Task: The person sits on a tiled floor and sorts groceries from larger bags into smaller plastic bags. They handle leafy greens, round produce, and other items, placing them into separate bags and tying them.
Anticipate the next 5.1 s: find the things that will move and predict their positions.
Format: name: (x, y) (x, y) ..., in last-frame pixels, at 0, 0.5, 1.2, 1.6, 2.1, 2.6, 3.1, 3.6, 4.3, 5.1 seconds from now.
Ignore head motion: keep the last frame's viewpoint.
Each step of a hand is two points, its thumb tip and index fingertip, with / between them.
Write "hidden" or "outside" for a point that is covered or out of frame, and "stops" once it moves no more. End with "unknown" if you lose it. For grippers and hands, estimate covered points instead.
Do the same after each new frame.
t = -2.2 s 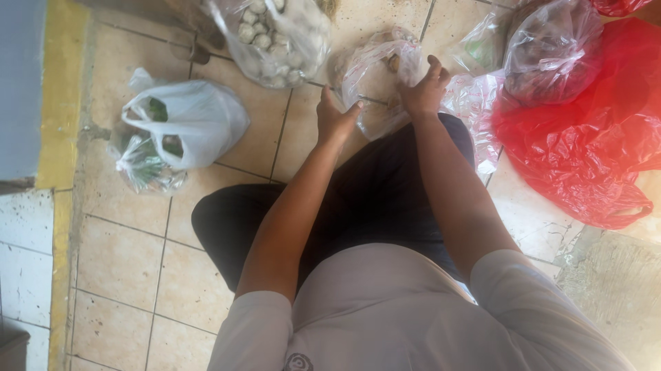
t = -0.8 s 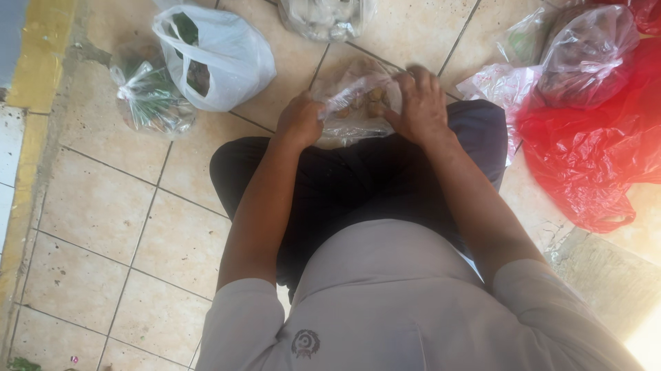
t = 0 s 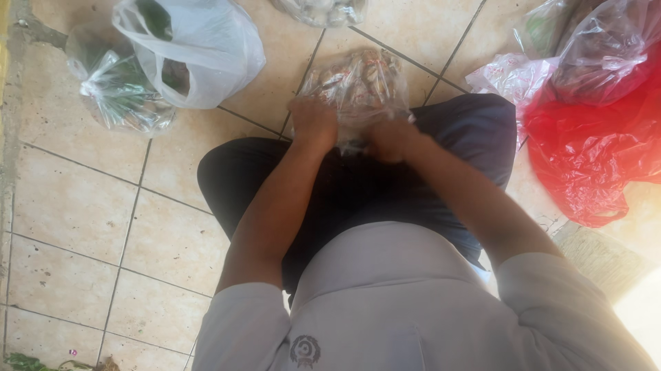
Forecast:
small clear plastic bag of brown round pieces: (353, 95) (346, 97) (344, 102) (334, 84) (332, 88) (326, 84) (319, 85) (318, 80) (320, 76) (330, 80)
left hand: (325, 125)/(321, 116) (375, 125)/(370, 97) (386, 130)/(376, 99) (351, 119)/(351, 92) (365, 118)/(363, 93) (370, 125)/(363, 92) (372, 118)/(362, 90) (371, 108)/(351, 89) (358, 106)/(347, 94) (319, 99)/(320, 69)
right hand: (369, 151)/(367, 137) (382, 122)/(378, 100) (389, 112)/(381, 92) (406, 99)/(403, 93) (385, 115)/(374, 93) (379, 89)/(363, 71) (359, 70)/(352, 55) (341, 73)/(332, 47) (333, 71)/(326, 49) (333, 72)/(328, 43)

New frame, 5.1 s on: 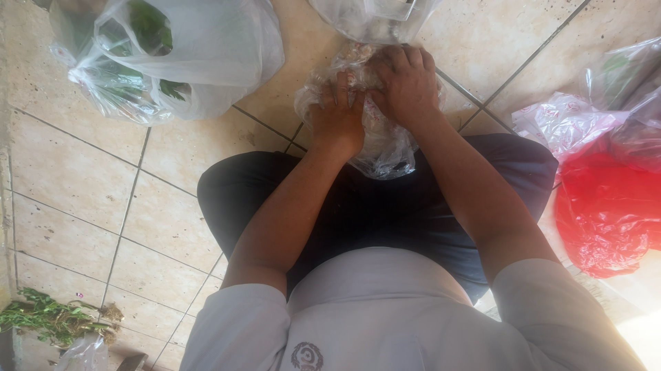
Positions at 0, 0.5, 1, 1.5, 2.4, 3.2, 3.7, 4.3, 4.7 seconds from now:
small clear plastic bag of brown round pieces: (367, 105) (367, 105) (378, 113) (372, 145) (412, 129) (381, 136) (387, 130) (402, 168) (398, 157)
small brown round piece: hidden hidden hidden hidden hidden (374, 166) outside hidden hidden
left hand: (350, 126)/(358, 89) (354, 120)/(361, 88) (347, 125)/(356, 90) (306, 123)/(300, 117) (338, 123)/(335, 78) (334, 135)/(339, 78) (337, 128)/(348, 73) (347, 166)/(372, 122) (361, 167)/(349, 160)
right hand: (372, 96)/(372, 64) (372, 94)/(375, 62) (395, 144)/(397, 111) (424, 191)/(423, 183) (389, 119)/(373, 108) (367, 181)/(360, 155) (387, 5)/outside (423, 227)/(432, 221) (427, 164)/(434, 150)

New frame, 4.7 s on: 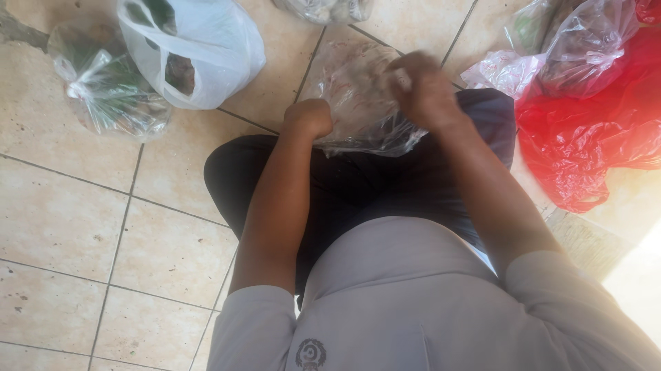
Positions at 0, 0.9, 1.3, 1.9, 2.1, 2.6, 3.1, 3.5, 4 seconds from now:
left hand: (333, 123)/(321, 122) (330, 118)/(328, 107) (341, 127)/(340, 116) (345, 127)/(343, 113) (345, 126)/(342, 112) (343, 126)/(341, 106) (342, 125)/(336, 113) (334, 131)/(344, 115) (336, 93)/(350, 65)
right hand: (389, 78)/(392, 67) (363, 132)/(371, 105) (377, 88)/(393, 59) (369, 76)/(378, 66) (374, 77)/(379, 66) (367, 73)/(368, 65) (352, 82)/(351, 58) (342, 87)/(337, 69) (352, 118)/(348, 111)

